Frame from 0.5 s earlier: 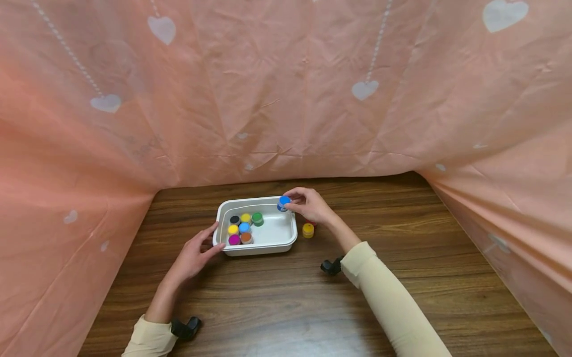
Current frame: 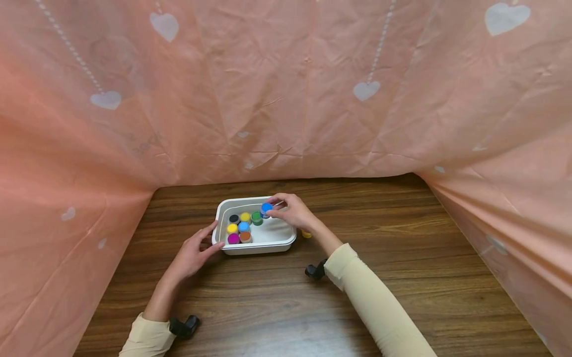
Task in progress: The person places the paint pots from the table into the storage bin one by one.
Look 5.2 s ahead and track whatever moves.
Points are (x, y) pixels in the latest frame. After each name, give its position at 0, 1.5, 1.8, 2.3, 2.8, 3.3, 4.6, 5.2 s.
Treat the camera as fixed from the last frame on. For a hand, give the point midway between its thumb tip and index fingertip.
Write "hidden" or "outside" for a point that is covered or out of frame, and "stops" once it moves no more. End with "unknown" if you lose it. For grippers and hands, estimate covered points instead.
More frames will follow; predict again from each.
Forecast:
dark blue paint pot: (266, 210) (255, 225) stops
right hand: (272, 208) (260, 224) (261, 226) (260, 228) (261, 227) (262, 226) (309, 207) (319, 215)

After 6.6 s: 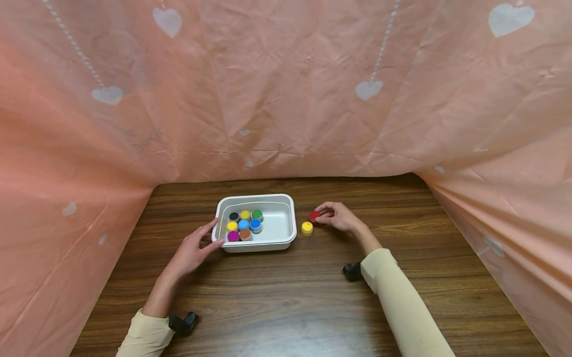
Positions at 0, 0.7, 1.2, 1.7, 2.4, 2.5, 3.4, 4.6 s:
red paint pot: (315, 217) (314, 208) (310, 206) (294, 208) (268, 216) (266, 217) (257, 227) (257, 233)
right hand: (320, 216) (321, 207) (316, 205) (300, 207) (275, 214) (272, 215) (262, 226) (262, 234)

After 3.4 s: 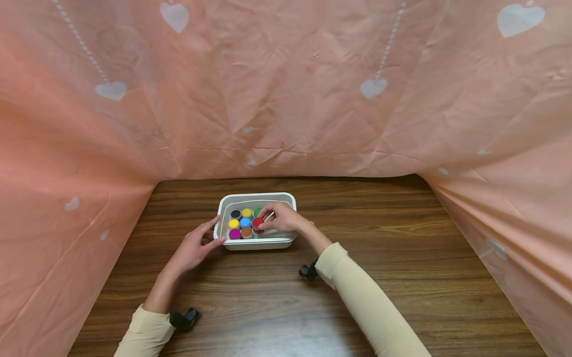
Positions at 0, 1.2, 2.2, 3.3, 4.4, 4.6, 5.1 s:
right hand: (264, 224) (263, 233) (265, 234) (289, 208) (312, 227) stops

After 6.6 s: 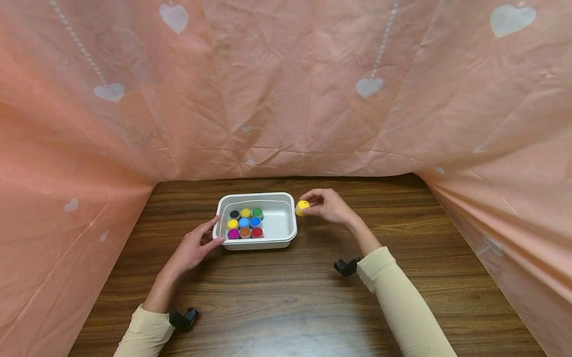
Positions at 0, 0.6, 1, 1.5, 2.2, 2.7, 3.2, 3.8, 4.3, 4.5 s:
yellow paint pot: (302, 208) (290, 204) (282, 203) (276, 203) (271, 207) (268, 211) (269, 213) stops
right hand: (306, 207) (293, 203) (285, 202) (279, 202) (274, 206) (271, 210) (271, 212) stops

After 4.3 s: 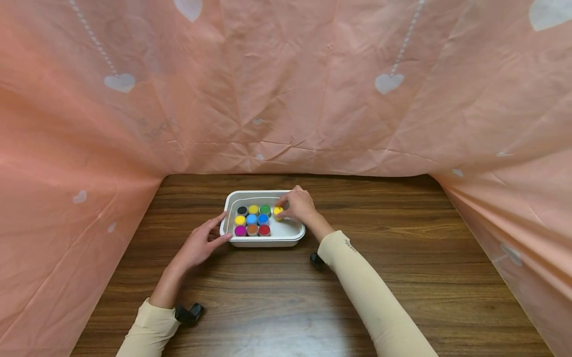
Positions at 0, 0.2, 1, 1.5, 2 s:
right hand: (281, 212) (281, 213) (281, 212) (281, 209) (292, 204)

